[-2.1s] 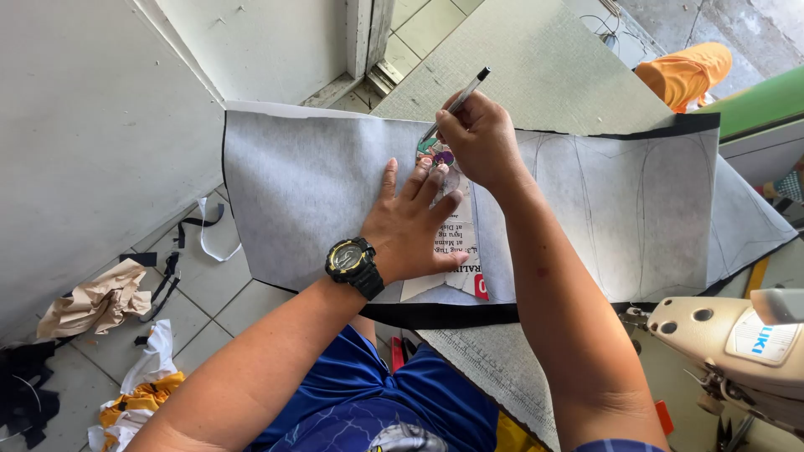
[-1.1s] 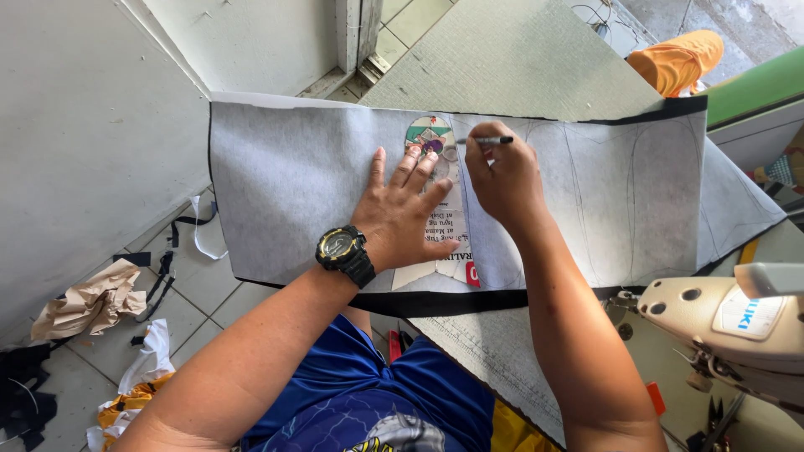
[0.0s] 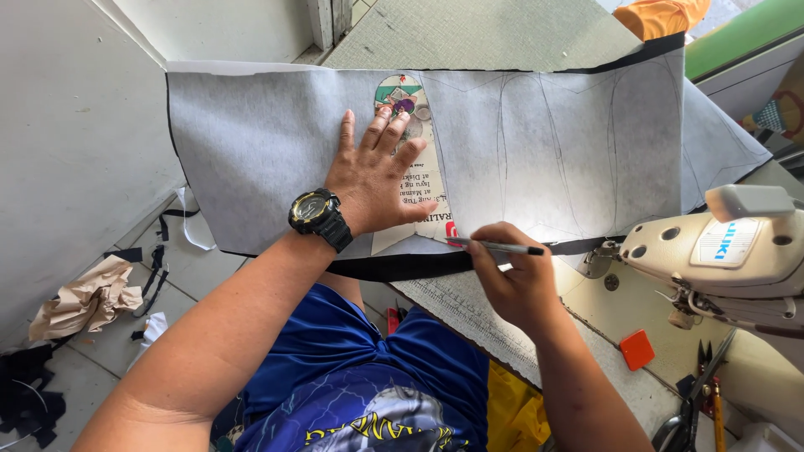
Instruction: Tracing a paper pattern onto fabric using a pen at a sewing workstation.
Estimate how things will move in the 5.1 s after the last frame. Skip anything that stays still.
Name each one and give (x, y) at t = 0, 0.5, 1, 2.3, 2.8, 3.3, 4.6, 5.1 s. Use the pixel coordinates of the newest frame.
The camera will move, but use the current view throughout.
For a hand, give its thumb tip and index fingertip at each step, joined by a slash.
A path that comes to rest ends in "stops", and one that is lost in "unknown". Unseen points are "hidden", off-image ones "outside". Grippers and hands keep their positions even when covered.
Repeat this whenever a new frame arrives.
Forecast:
pen with black cap: (495, 246) (461, 241) (527, 255) (393, 280) (394, 250) (412, 316) (334, 138) (343, 77)
right hand: (474, 244)/(472, 242) (443, 241)/(440, 236) (510, 260)/(507, 257) (374, 269)/(374, 261) (377, 237)/(378, 225) (382, 300)/(381, 300) (342, 170)/(344, 177) (349, 106)/(360, 103)

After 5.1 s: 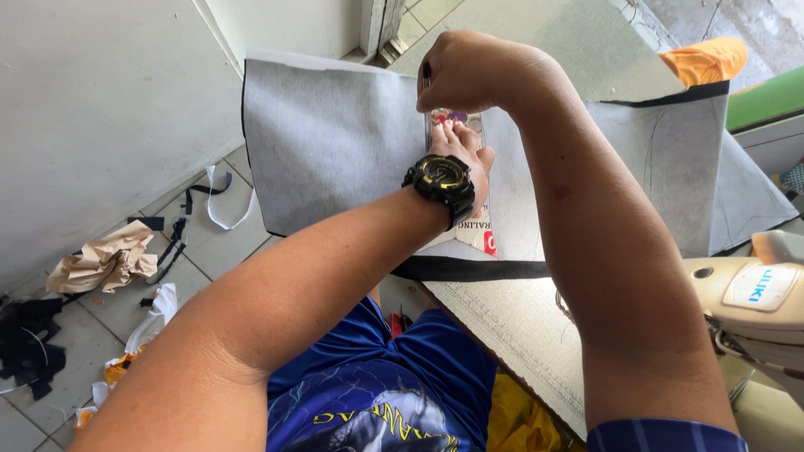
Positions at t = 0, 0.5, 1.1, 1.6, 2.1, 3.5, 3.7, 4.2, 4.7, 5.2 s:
pen with black cap: (426, 83) (550, 58) (611, 147) (623, 166) (610, 174) (626, 165) (625, 163) (627, 170) (624, 170) (605, 173)
printed paper pattern: (462, 173) (487, 179) (490, 226) (577, 262) (523, 310) (635, 286) (600, 314) (712, 332) (567, 280) (522, 283)
gray fabric with black backing: (492, 173) (492, 173) (535, 203) (548, 213) (538, 195) (547, 188) stops
left hand: (472, 219)/(472, 152) (485, 214)/(476, 155) (425, 224)/(402, 166) (466, 225)/(453, 164) (462, 220)/(444, 163) (470, 276)/(467, 185) (431, 303)/(483, 225) (496, 231)/(468, 250) (462, 210)/(450, 168) (452, 215)/(439, 166)
right hand: (428, 110)/(435, 109) (542, 59)/(535, 52) (595, 160)/(596, 146) (615, 166)/(626, 144) (598, 186)/(603, 162) (609, 173)/(621, 149) (609, 174)/(618, 150) (611, 179)/(621, 155) (609, 177)/(619, 153) (586, 183)/(598, 160)

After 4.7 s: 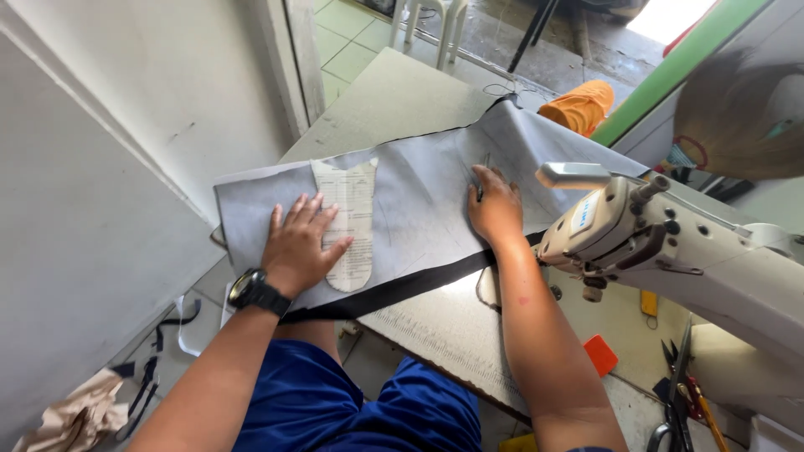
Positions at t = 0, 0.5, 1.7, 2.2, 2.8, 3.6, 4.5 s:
printed paper pattern: (347, 221) (329, 224) (282, 175) (370, 250) (370, 246) (336, 225) (337, 221)
left hand: (351, 240)/(336, 211) (344, 246)/(327, 212) (222, 215)/(225, 212) (370, 332)/(369, 343) (387, 283)/(371, 236) (364, 267)/(339, 218) (363, 265)/(346, 214)
right hand: (473, 186)/(474, 167) (459, 196)/(461, 176) stops

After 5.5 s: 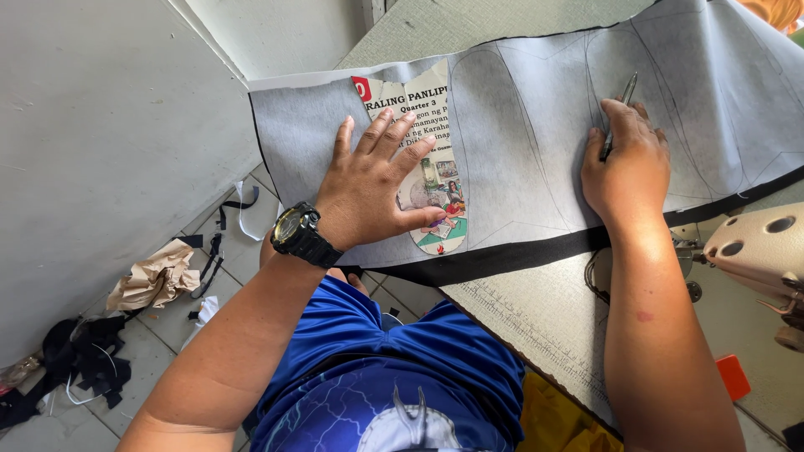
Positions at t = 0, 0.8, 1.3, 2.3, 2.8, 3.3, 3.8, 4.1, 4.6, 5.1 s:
pen with black cap: (618, 116) (619, 115) (612, 116) (608, 116) (611, 114) (564, 111) (488, 53) (491, 61) (481, 61) (478, 69)
left hand: (442, 217)/(430, 141) (443, 217)/(432, 143) (441, 219)/(428, 144) (442, 218)/(432, 142) (442, 218)/(433, 141) (438, 220)/(428, 144) (440, 222)/(435, 118) stops
right hand: (599, 136)/(605, 105) (599, 134)/(610, 100) (595, 126)/(615, 91) (591, 124)/(610, 91) (594, 123)/(614, 90) (544, 106)/(544, 80) (472, 56)/(465, 44) (477, 60)/(468, 54) (465, 64)/(459, 57) (462, 67)/(457, 62)

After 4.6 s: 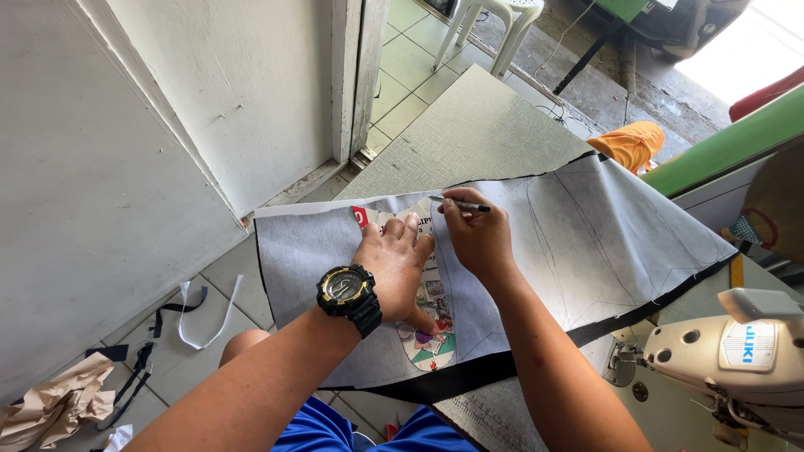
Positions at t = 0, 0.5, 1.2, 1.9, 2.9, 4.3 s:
pen with black cap: (460, 203) (459, 209) (489, 326) (476, 366) (441, 360) (427, 360)
left hand: (434, 337)/(424, 244) (434, 335)/(422, 244) (435, 335)/(422, 245) (438, 336)/(424, 240) (438, 340)/(423, 240) (442, 275)/(429, 245)
right hand: (448, 205)/(442, 199) (446, 207)/(441, 203) (474, 317)/(463, 317) (458, 363)/(458, 367) (419, 357)/(411, 350) (408, 350)/(400, 338)

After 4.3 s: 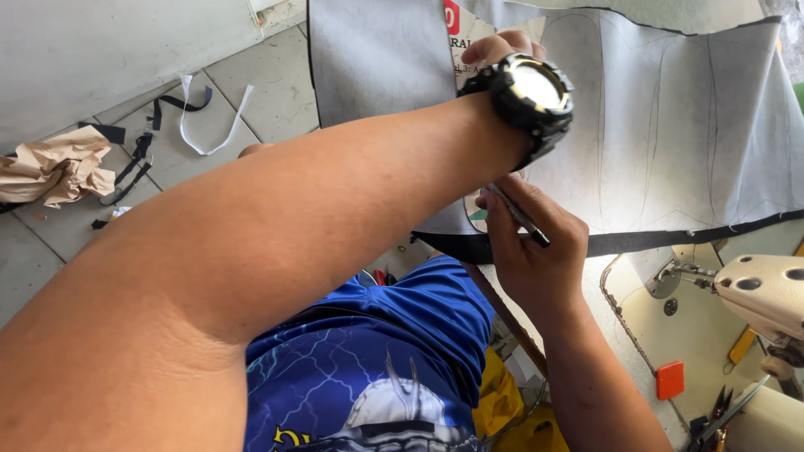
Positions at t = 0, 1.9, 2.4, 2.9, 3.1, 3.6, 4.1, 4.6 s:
pen with black cap: (518, 215) hidden hidden (453, 13) outside outside outside outside
left hand: (530, 129)/(523, 87) (531, 121)/(521, 71) unknown

